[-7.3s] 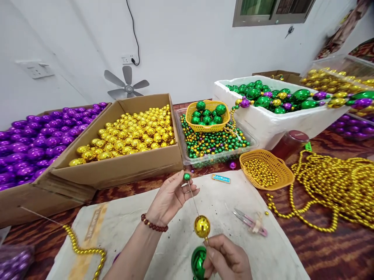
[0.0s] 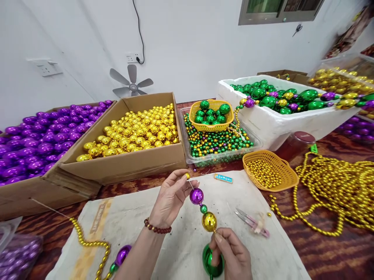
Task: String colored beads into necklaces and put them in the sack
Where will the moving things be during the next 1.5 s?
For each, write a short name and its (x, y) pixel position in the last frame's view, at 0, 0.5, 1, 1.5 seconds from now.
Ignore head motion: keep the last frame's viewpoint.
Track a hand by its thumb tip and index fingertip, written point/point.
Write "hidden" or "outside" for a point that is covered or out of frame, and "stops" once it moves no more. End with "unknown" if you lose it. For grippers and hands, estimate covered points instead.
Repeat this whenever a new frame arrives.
large gold bead: (209, 222) (206, 212) stops
small green bead: (203, 208) (205, 200) (213, 203) (213, 204)
large purple bead: (196, 196) (205, 187) (219, 194) (222, 198)
small gold bead: (188, 176) (203, 176) (217, 183) (231, 190)
large green bead: (213, 260) (212, 256) (214, 256) (199, 222)
small purple bead: hidden (210, 236) (215, 236) (199, 220)
left hand: (187, 177)/(188, 171) (202, 178)/(206, 173) (225, 183)/(227, 175) (233, 189)/(236, 193)
right hand: (217, 233)/(213, 244) (210, 224)/(208, 232) (227, 180)/(224, 181) (249, 176)/(245, 176)

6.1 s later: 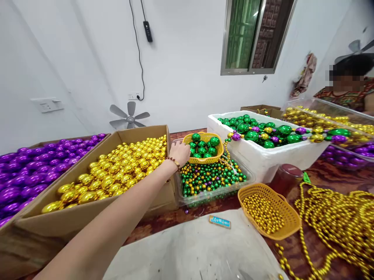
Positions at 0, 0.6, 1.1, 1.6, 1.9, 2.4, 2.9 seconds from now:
long beading needle: hidden hidden hidden (240, 240) (238, 243) (217, 273) outside
large green bead: hidden hidden outside outside outside outside (131, 277)
left hand: (191, 151)/(189, 153) (196, 151)/(197, 144) outside outside outside outside outside/(127, 251)

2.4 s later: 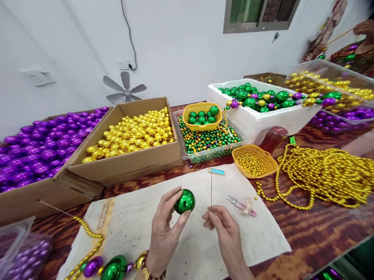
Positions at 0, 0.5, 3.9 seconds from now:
long beading needle: (212, 189) (185, 219) hidden
large green bead: (185, 201) (159, 182) hidden
left hand: (186, 212)/(183, 193) (153, 184)/(153, 171) (180, 168)/(184, 166)
right hand: (212, 212)/(208, 210) (198, 245)/(193, 247) unknown

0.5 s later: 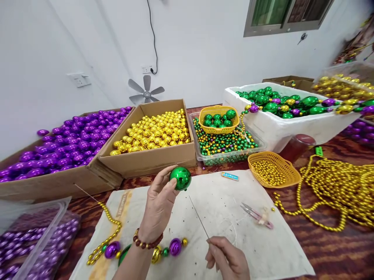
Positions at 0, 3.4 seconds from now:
left hand: (175, 179)/(175, 167) (197, 168)/(201, 166)

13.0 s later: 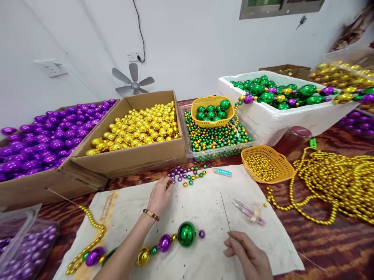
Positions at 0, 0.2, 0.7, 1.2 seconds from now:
long beading needle: (226, 213) (219, 202) (217, 203) (215, 204)
left hand: (171, 183)/(174, 181) (173, 184)/(176, 180) (156, 183)/(160, 183) (118, 145)/(112, 145)
right hand: (235, 237)/(230, 236) (228, 227)/(223, 222) unknown

